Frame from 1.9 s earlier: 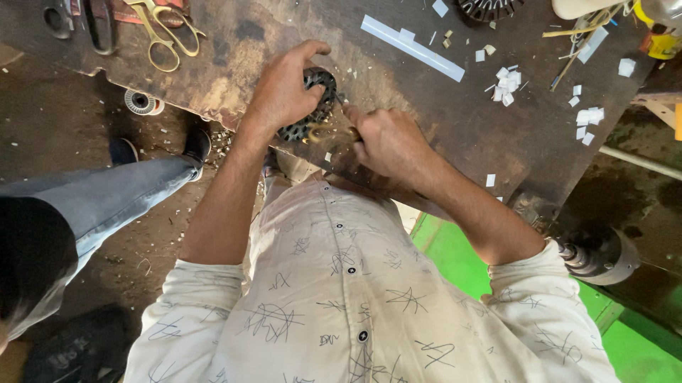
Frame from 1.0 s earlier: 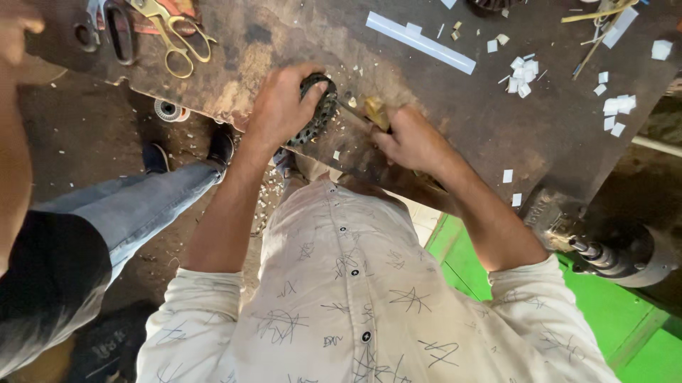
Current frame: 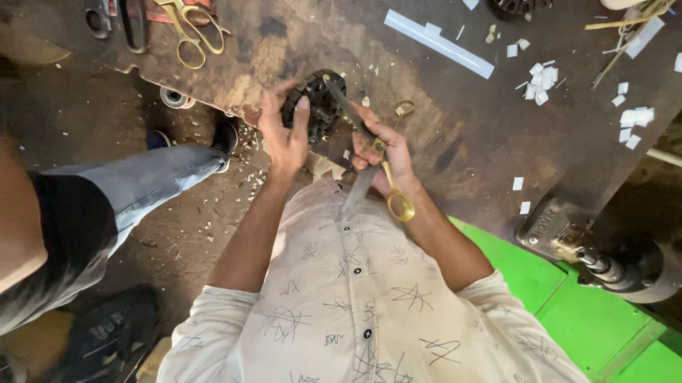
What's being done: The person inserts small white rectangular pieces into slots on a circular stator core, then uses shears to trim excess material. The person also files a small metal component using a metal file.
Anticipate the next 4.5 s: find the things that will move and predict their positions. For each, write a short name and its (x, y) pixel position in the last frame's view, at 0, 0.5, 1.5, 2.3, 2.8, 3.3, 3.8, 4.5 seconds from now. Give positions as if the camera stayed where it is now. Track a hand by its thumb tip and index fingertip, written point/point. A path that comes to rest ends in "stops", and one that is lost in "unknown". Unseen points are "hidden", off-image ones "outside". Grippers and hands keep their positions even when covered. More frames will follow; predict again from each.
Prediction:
large brass-handled shears: (377, 147) (394, 134) (351, 354) (426, 134) (371, 135) (394, 132) (381, 150) (371, 115)
left hand: (305, 102)/(293, 79) (323, 90)/(320, 78) (321, 81)/(315, 77) (300, 86)/(301, 72) (331, 79)/(328, 75) (332, 81)/(332, 71) (333, 75)/(326, 73) (336, 88)/(330, 81)
right hand: (371, 124)/(353, 107) (377, 117)/(360, 103) (367, 258)/(345, 231) (407, 129)/(387, 109) (366, 141)/(354, 114) (376, 110)/(362, 105) (375, 124)/(355, 112) (369, 127)/(362, 116)

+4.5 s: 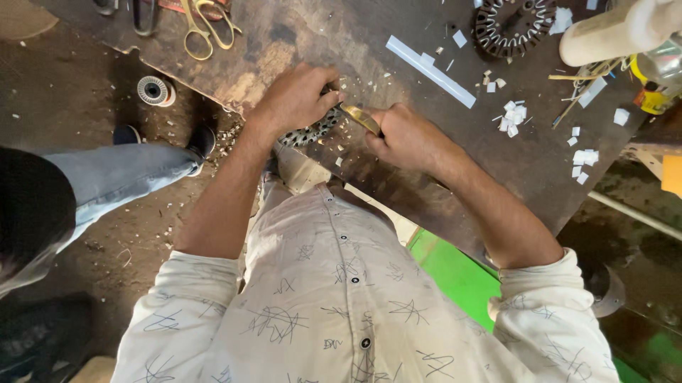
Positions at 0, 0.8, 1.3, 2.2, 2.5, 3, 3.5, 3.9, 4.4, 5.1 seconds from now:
black slotted stator core: (311, 119) (305, 120) (310, 121) (322, 110) (322, 109) (323, 110) (320, 110) (319, 111) (325, 113) (322, 117)
large brass-handled shears: (373, 126) (378, 121) (391, 166) (360, 163) (386, 162) (377, 146) (365, 129) (385, 141) (394, 138) (410, 116)
left hand: (340, 98)/(334, 90) (318, 102)/(315, 97) (315, 100)/(312, 95) (308, 90)/(308, 80) (308, 89)/(307, 78) (309, 87)/(308, 76) (310, 88)/(309, 73) (308, 91)/(309, 78) (309, 93)/(311, 91) (303, 95)/(305, 88)
right hand: (370, 136)/(364, 126) (362, 130)/(344, 122) (365, 161)/(343, 154) (353, 141)/(338, 122) (373, 141)/(357, 124) (361, 134)/(353, 115) (347, 130)/(341, 121) (355, 115)/(340, 106) (373, 133)/(359, 118) (381, 111)/(369, 102)

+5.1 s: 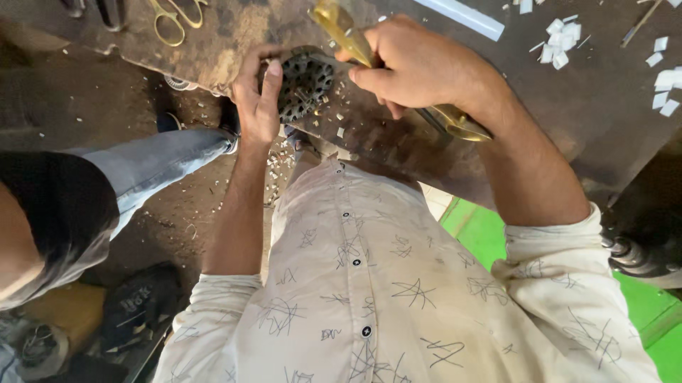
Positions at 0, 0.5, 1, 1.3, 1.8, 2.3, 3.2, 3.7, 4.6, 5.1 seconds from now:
black slotted stator core: (303, 85) (300, 73) (299, 81) (297, 84) (300, 80) (297, 72) (242, 95) (219, 137) (323, 168) (314, 142)
large brass-handled shears: (384, 74) (365, 72) (388, 121) (403, 111) (408, 106) (428, 84) (498, 115) stops
left hand: (273, 64)/(278, 54) (282, 49)/(292, 37) (273, 62)/(282, 45) (293, 75)/(289, 49) (252, 61)/(282, 47) (258, 42)/(271, 42) (165, 77)/(201, 61) (142, 115)/(179, 104) (277, 146)/(301, 136) (284, 113)/(304, 109)
right hand: (351, 73)/(340, 61) (339, 67)/(329, 54) (374, 85)/(343, 73) (383, 107)/(365, 75) (403, 110)/(386, 91) (429, 104)/(428, 90) (410, 116)/(441, 73) (331, 54)/outside (319, 150)/(306, 98) (330, 123)/(327, 85)

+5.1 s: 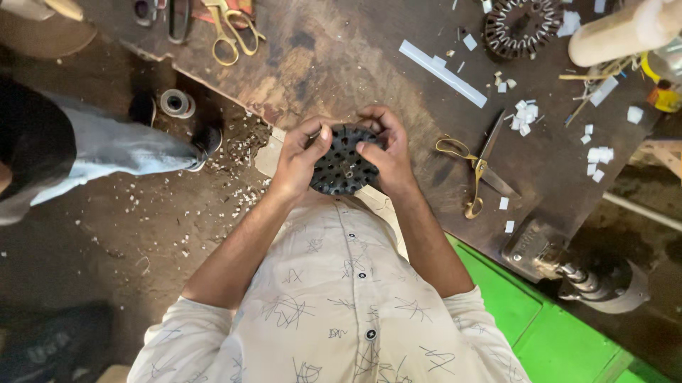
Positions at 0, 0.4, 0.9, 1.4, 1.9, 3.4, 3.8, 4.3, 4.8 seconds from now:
black slotted stator core: (344, 160) (348, 184) (372, 184) (340, 193) (92, 272) outside outside outside outside
left hand: (330, 128)/(342, 130) (342, 195)/(348, 177) (373, 197)/(373, 181) (340, 186)/(334, 173) (82, 263)/(86, 263) outside outside outside outside
right hand: (358, 147)/(360, 116) (358, 194)/(355, 179) (449, 214)/(457, 208) (397, 207)/(401, 201) (245, 169)/(243, 159) outside outside outside outside

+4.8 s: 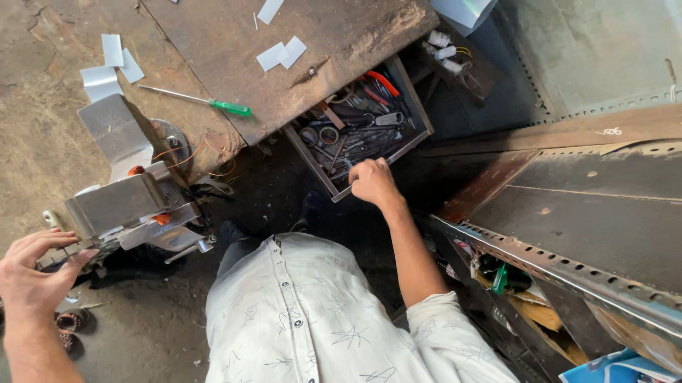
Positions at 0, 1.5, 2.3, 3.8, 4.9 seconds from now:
black slotted stator core: (75, 253) (87, 252) (63, 259) (55, 265) (41, 275)
workbench tool drawer: (357, 130) (348, 149) stops
long flat metal file: hidden (358, 98) (382, 226) (61, 269) (110, 294)
left hand: (85, 255)/(68, 246) (106, 246)/(80, 244) (81, 256)/(71, 242) (68, 262)/(54, 251) (51, 276)/(39, 270)
right hand: (359, 181)/(351, 181) (363, 105)/(367, 91) (371, 280)/(362, 262) (106, 328)/(110, 297) (126, 336)/(128, 305)

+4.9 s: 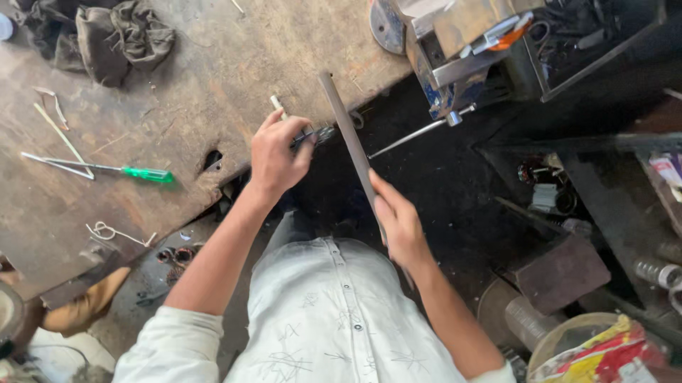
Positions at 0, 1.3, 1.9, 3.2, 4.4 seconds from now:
black slotted stator core: (307, 136) (290, 134) (287, 154) (298, 153) (287, 150)
long flat metal file: (359, 165) (326, 113) (338, 206) (355, 176) (317, 117)
left hand: (314, 139)/(308, 130) (302, 137)/(295, 131) (304, 157)/(292, 151) (303, 148)/(296, 137) (308, 152)/(293, 147)
right hand: (378, 206)/(371, 180) (341, 140)/(337, 118) (364, 238)/(357, 215) (368, 201)/(359, 176) (327, 143)/(323, 124)

